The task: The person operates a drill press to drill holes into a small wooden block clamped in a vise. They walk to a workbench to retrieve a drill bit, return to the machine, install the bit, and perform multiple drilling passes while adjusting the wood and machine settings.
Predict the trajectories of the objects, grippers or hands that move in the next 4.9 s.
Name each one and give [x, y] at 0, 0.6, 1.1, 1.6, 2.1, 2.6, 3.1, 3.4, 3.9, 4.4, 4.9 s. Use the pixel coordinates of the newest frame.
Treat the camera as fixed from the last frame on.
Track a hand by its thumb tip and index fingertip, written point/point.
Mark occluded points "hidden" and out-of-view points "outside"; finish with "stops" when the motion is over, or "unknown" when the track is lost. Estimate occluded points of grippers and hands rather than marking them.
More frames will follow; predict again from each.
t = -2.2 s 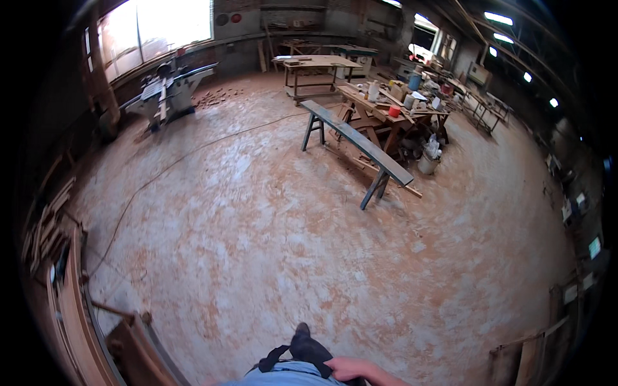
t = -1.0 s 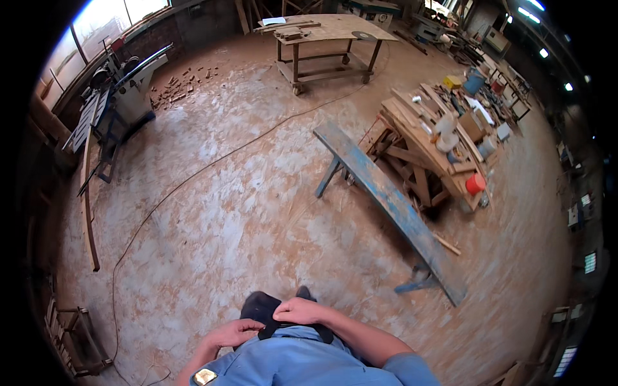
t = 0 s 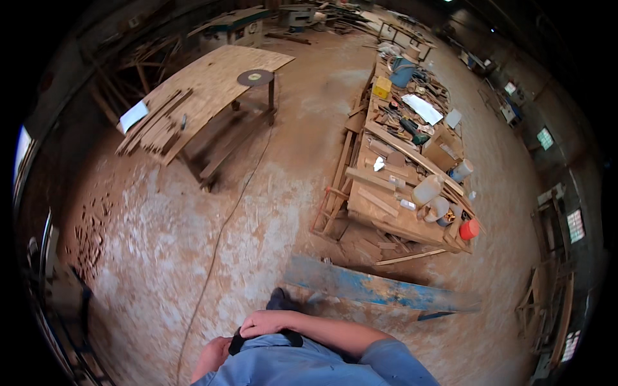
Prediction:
steel drill bit: hidden hidden hidden hidden hidden [391, 139] [391, 139] [391, 139] [393, 146] [383, 139] [391, 126]
left hand: [231, 346]/[233, 341] [222, 214]/[227, 220] [230, 166]/[232, 174] [269, 131]/[268, 136] [306, 111]/[301, 115] [319, 99]/[315, 105] [306, 83]/[302, 89] [312, 78]/[311, 84] [320, 78]/[318, 85] [321, 84]/[318, 90] [344, 93]/[346, 98]
right hand: [246, 335]/[246, 336] [234, 215]/[233, 221] [246, 162]/[252, 173] [276, 134]/[275, 141] [318, 118]/[311, 120] [328, 103]/[320, 109] [338, 120]/[333, 125] [364, 118]/[362, 123] [384, 141]/[382, 144] [388, 141]/[387, 146] [397, 133]/[395, 135]

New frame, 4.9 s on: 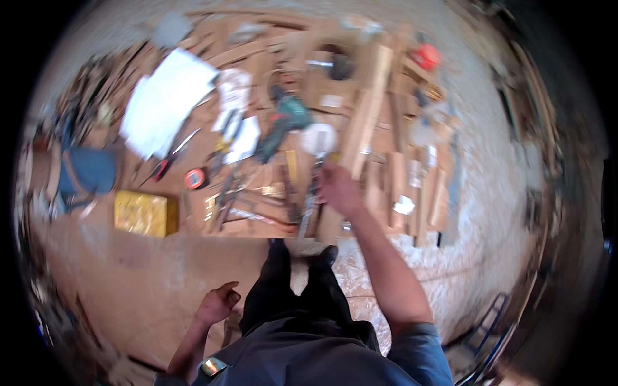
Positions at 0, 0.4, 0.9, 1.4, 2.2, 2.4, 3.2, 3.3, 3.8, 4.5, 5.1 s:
steel drill bit: [311, 196] [396, 271] [463, 272] [484, 227] [539, 222] [544, 205] [555, 190] [555, 192] [554, 214] [555, 235] [557, 248]
left hand: [238, 298]/[237, 286] [359, 282]/[358, 285] [447, 276]/[445, 276] [474, 231]/[474, 232] [535, 221]/[535, 219] [539, 203]/[538, 201] [553, 183]/[552, 182] [553, 186]/[552, 186] [552, 213]/[550, 214] [555, 231]/[555, 233] [558, 245]/[558, 246]
right hand: [317, 177]/[317, 178] [393, 264]/[387, 269] [456, 310]/[451, 308] [484, 301]/[480, 301] [534, 225]/[533, 225] [540, 210]/[538, 211] [554, 194]/[552, 194] [554, 197]/[552, 196] [552, 214]/[551, 213] [546, 252]/[545, 253] [547, 268]/[546, 267]

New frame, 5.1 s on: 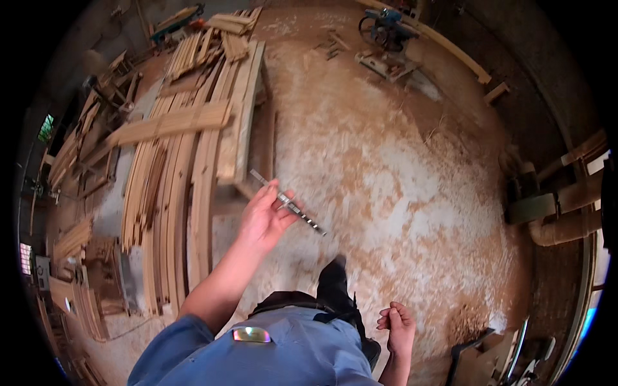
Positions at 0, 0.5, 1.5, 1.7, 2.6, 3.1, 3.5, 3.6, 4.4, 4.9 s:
steel drill bit: [289, 203] [305, 81] [332, 6] outside [381, 10] hidden hidden hidden hidden hidden
left hand: [270, 189]/[276, 183] [302, 77]/[299, 74] [333, 7]/[333, 6] outside [378, 8]/[380, 8] [386, 11]/[386, 10] [389, 12]/[387, 13] [387, 12]/[388, 12] [387, 12]/[387, 13] [390, 10]/[394, 10]
right hand: [394, 308]/[390, 304] [458, 24]/[417, 10] outside outside [417, 37]/[413, 39] [404, 38]/[399, 41] [402, 38]/[398, 40] [401, 39]/[397, 41] [394, 43]/[389, 48] [392, 45]/[386, 48]

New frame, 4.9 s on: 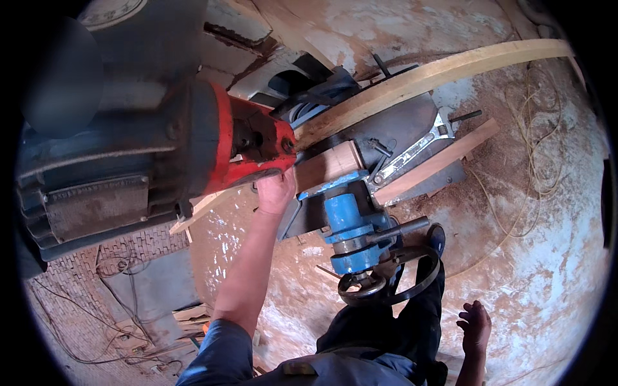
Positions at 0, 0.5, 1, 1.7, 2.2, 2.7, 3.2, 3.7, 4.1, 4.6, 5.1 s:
steel drill bit: hidden hidden [304, 151] [307, 148] [309, 147] [307, 146] [309, 149] [309, 145] [308, 150] [310, 150] [295, 165]
left hand: [283, 159]/[283, 144] [277, 155]/[274, 145] [299, 153]/[291, 140] [297, 151]/[288, 137] [296, 149]/[289, 136] [295, 150]/[288, 134] [295, 154]/[287, 135] [296, 151]/[291, 138] [282, 152]/[273, 139] [284, 154]/[271, 139] [286, 143]/[286, 134]
right hand: [482, 303]/[472, 303] [480, 302]/[472, 303] [482, 298]/[474, 299] [480, 296]/[471, 298] [479, 298]/[470, 300] [478, 298]/[470, 300] [478, 299]/[470, 300] [479, 296]/[471, 298] [478, 298]/[470, 301] [485, 301]/[483, 297] [465, 296]/[462, 282]

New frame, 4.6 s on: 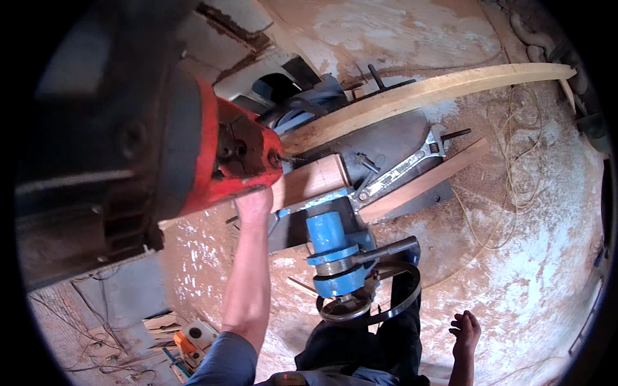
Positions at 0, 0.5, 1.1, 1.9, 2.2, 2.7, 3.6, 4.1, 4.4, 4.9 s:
steel drill bit: [294, 160] [283, 169] [294, 151] [294, 151] [298, 148] [293, 150] [293, 152] [295, 148] stops
left hand: [264, 164]/[252, 146] [270, 152]/[270, 142] [273, 140]/[276, 129] [270, 142]/[275, 133] [272, 140]/[277, 131] [273, 142]/[275, 133] [271, 143]/[273, 133] [277, 140]/[279, 133] stops
right hand: [467, 315]/[464, 310] [459, 317]/[455, 303] outside/[309, 372] [346, 379]/[317, 356] [380, 327]/[361, 297] [327, 103]/[340, 77] [318, 110]/[328, 121] [314, 105]/[326, 117] [318, 107]/[326, 121] [319, 110]/[328, 128]

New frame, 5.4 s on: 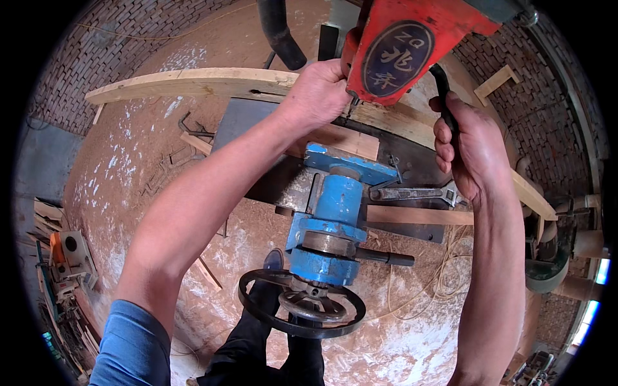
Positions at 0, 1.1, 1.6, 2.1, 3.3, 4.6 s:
steel drill bit: [352, 107] [350, 113] [347, 119] [347, 119] hidden hidden
L-shaped hex key: hidden [276, 159] [270, 159] [254, 196] [476, 153] [462, 128]
left hand: [370, 80]/[369, 80] [370, 86]/[370, 84] [254, 161]/[256, 145] [231, 224]/[225, 216] [322, 114]/[319, 112] [337, 97]/[336, 83]
right hand: [452, 94]/[435, 112] [405, 175]/[404, 173] [420, 245]/[415, 241] [354, 285]/[351, 265] [489, 177]/[480, 169] [471, 155]/[463, 154]

